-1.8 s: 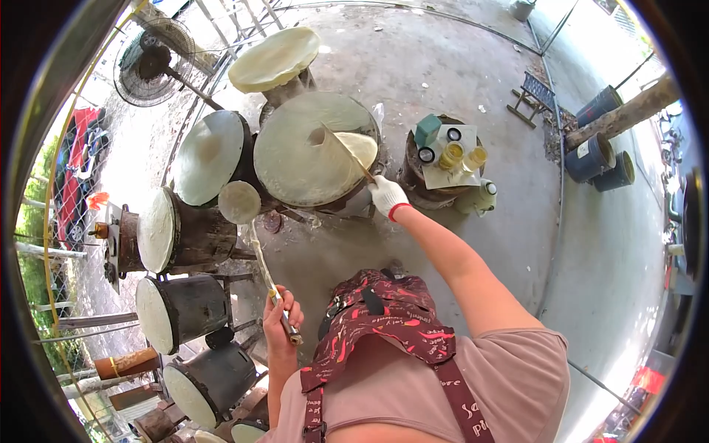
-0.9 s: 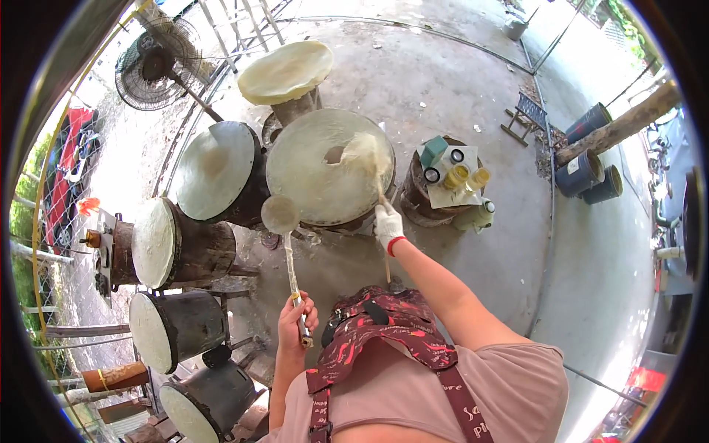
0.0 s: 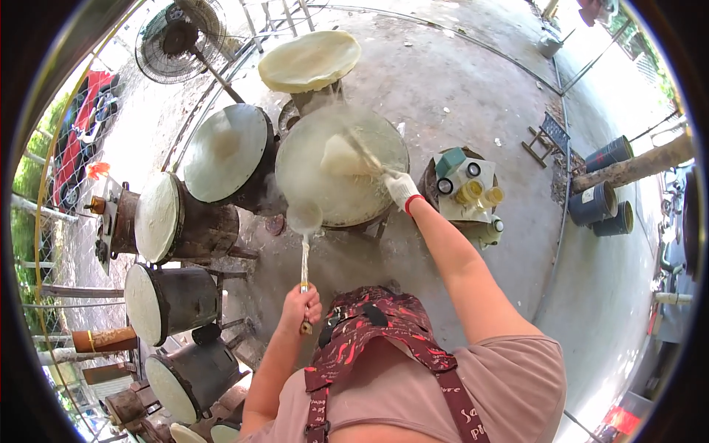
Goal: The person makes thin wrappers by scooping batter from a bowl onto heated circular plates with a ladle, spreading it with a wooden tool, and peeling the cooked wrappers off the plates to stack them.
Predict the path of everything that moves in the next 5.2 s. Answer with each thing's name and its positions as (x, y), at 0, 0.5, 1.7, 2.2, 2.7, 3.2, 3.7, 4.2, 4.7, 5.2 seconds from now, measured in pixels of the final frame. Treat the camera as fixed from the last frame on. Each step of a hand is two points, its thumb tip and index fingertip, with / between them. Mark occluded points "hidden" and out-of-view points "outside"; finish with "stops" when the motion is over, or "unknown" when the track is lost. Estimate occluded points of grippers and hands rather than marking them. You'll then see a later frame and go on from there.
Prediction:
long-handled metal ladle: (305, 255) (323, 217) (230, 140) (209, 135) (200, 142) (184, 164) (173, 186) (144, 225) (147, 252) (156, 253)
flat wooden spreader: (374, 163) (356, 213) (263, 162) (253, 155) (232, 154) (247, 147) (220, 151) (223, 165) (230, 144) (228, 144)
left hand: (314, 288)/(313, 289) (340, 237)/(336, 237) (228, 169)/(227, 165) (198, 168)/(200, 162) (188, 177)/(188, 162) (167, 203)/(171, 186) (168, 227)/(164, 212) (162, 244)/(161, 239) (166, 266)/(165, 262) (176, 271)/(175, 264)
right hand: (389, 174)/(386, 168) (369, 237)/(367, 228) (261, 176)/(268, 167) (246, 169)/(253, 167) (230, 160)/(235, 162) (240, 153)/(247, 151) (226, 155)/(230, 152) (236, 155)/(240, 158) (231, 149)/(237, 155) (234, 141)/(239, 144)

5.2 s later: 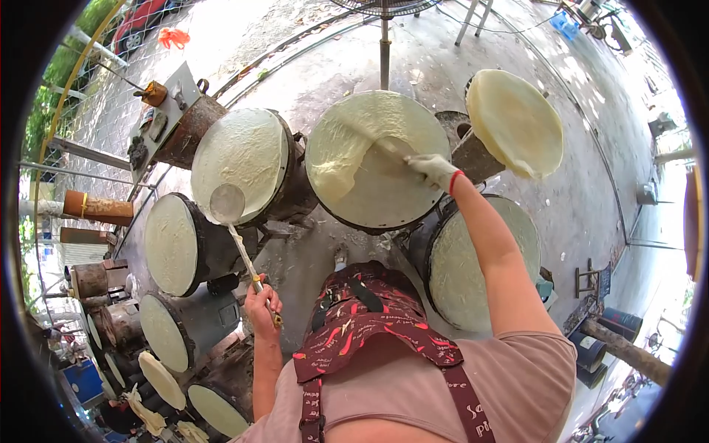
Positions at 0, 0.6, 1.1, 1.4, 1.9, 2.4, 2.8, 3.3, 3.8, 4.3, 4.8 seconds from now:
long-handled metal ladle: (240, 246) (222, 253) (194, 277) (196, 275) (217, 283) (278, 290) (278, 272) (276, 266) (315, 271) (319, 229) (302, 231)
flat wooden spreader: (399, 155) (411, 238) (325, 232) (355, 231) (360, 258) (411, 217) (432, 195) (424, 216) (425, 186) (401, 208) (423, 219)
left hand: (267, 289)/(265, 274) (238, 302)/(241, 284) (203, 313)/(205, 307) (204, 312)/(207, 306) (226, 322)/(229, 314) (286, 337)/(289, 329) (284, 324)/(287, 314) (276, 310)/(279, 301) (306, 312)/(310, 305) (328, 262)/(324, 266) (304, 282)/(303, 286)
right hand: (412, 162)/(409, 162) (409, 242)/(404, 239) (314, 239)/(320, 237) (347, 234)/(346, 235) (356, 262)/(358, 258) (407, 237)/(405, 233) (427, 207)/(434, 199) (420, 213)/(426, 205) (423, 200)/(423, 192) (417, 230)/(410, 224) (418, 233)/(418, 220)

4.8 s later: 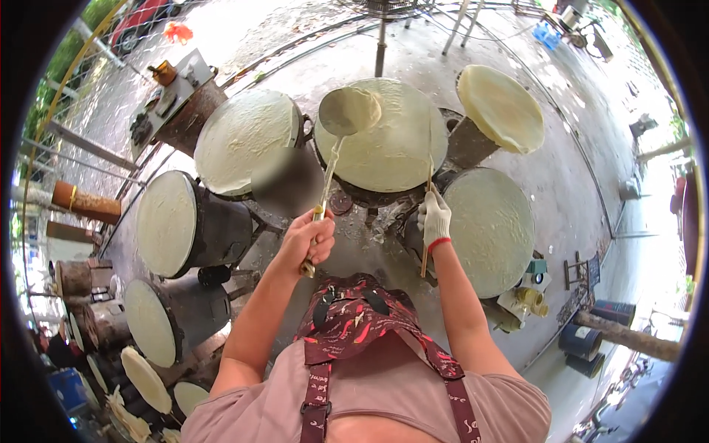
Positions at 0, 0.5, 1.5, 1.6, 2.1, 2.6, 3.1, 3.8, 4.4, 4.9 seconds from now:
long-handled metal ladle: (331, 166) (231, 261) (154, 337) (154, 335) (160, 290) (162, 278) (167, 321) (196, 398) outside outside
flat wooden spreader: (430, 183) (321, 195) (175, 179) (162, 174) (294, 106) (302, 96) (296, 99) (75, 278) (107, 403) (164, 384)
thin round wrapper: (166, 224) (166, 224) (159, 232) (150, 230) (239, 145) (241, 141) (242, 141) (109, 312) (117, 389) (147, 385)
thin round wrapper: (246, 141) (246, 141) (246, 141) (246, 141) hidden hidden hidden (123, 289) (119, 385) hidden
left hand: (328, 219)/(326, 224) (247, 282)/(248, 285) (167, 352)/(167, 348) (167, 349)/(167, 346) (169, 309)/(171, 303) (173, 302)/(175, 294) (178, 338)/(180, 333) (214, 405)/(214, 401) outside/(252, 442) outside
right hand: (426, 194)/(424, 185) (326, 218)/(329, 219) (176, 189)/(182, 186) (162, 186)/(165, 187) (286, 119)/(294, 119) (295, 108)/(305, 108) (287, 113)/(297, 113) (89, 283)/(93, 277) (103, 391)/(102, 390) (155, 375)/(155, 373)

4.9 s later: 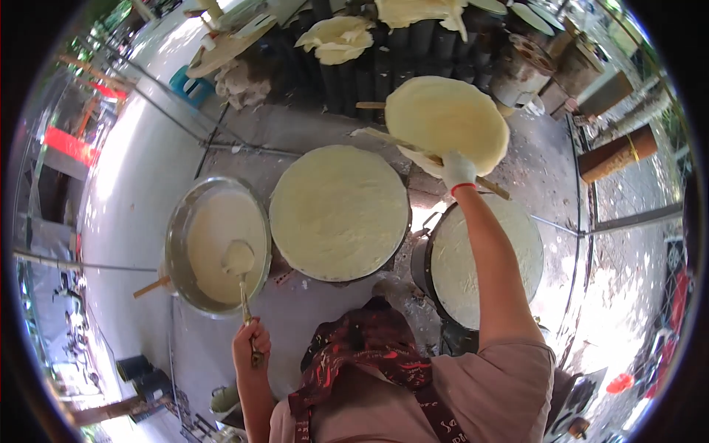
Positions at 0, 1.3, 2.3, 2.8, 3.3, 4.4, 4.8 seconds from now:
long-handled metal ladle: (244, 293) (207, 275) (328, 392) outside outside outside outside
flat wooden spreader: (427, 156) (235, 278) (375, 380) outside outside outside outside
left hand: (252, 321)/(255, 318) (215, 287)/(211, 295) (306, 394)/(292, 391) outside outside (497, 430)/(505, 437) (510, 422)/(512, 433)
right hand: (446, 159)/(448, 159) (234, 276)/(237, 281) (371, 401)/(381, 388) outside outside outside outside

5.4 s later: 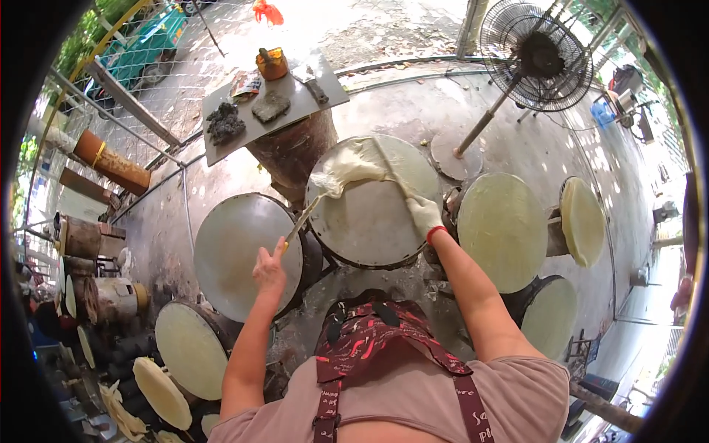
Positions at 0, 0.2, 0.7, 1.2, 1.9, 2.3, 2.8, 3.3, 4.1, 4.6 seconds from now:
long-handled metal ladle: (307, 213) (301, 230) (279, 246) (335, 275) (343, 286) (302, 280) (224, 330) (251, 357) (295, 339) (324, 325)
flat wooden spreader: (403, 188) (371, 199) (395, 175) (396, 183) (401, 221) (357, 281) (360, 267) (372, 270) (412, 279) (433, 242)
left hand: (272, 264)/(280, 239) (275, 279)/(281, 255) (299, 298)/(285, 287) (338, 328)/(330, 316) (338, 336)/(332, 323) (301, 333)/(294, 322) (253, 373)/(249, 361) (283, 392)/(279, 387) unknown
right hand: (410, 199)/(405, 195) (387, 209)/(383, 206) (403, 192)/(405, 198) (411, 189)/(407, 192) (419, 230)/(412, 227) (360, 291)/(359, 281) (356, 274)/(359, 270) (368, 282)/(369, 279) (427, 293)/(423, 285) (430, 251)/(428, 241)

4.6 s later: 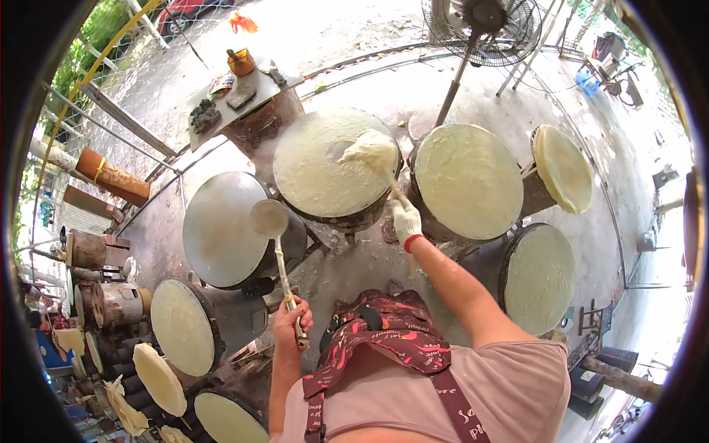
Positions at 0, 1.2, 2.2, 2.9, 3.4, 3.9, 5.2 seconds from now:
long-handled metal ladle: (280, 264) (305, 220) (228, 225) (209, 210) (195, 222) (185, 246) (182, 339)
flat wooden spreader: (397, 194) (373, 180) (335, 201) (254, 214) (253, 214) (225, 216) (218, 209)
left hand: (300, 305)/(297, 300) (324, 247)/(320, 252) (252, 259)/(253, 257) (216, 245)/(212, 239) (202, 260)/(192, 244) (189, 287)/(184, 270) (213, 343)/(210, 341)
right hand: (393, 202)/(392, 194) (391, 190)/(385, 188) (344, 211)/(341, 203) (258, 221)/(261, 217) (255, 222)/(257, 216) (231, 221)/(235, 218) (219, 205)/(225, 208)

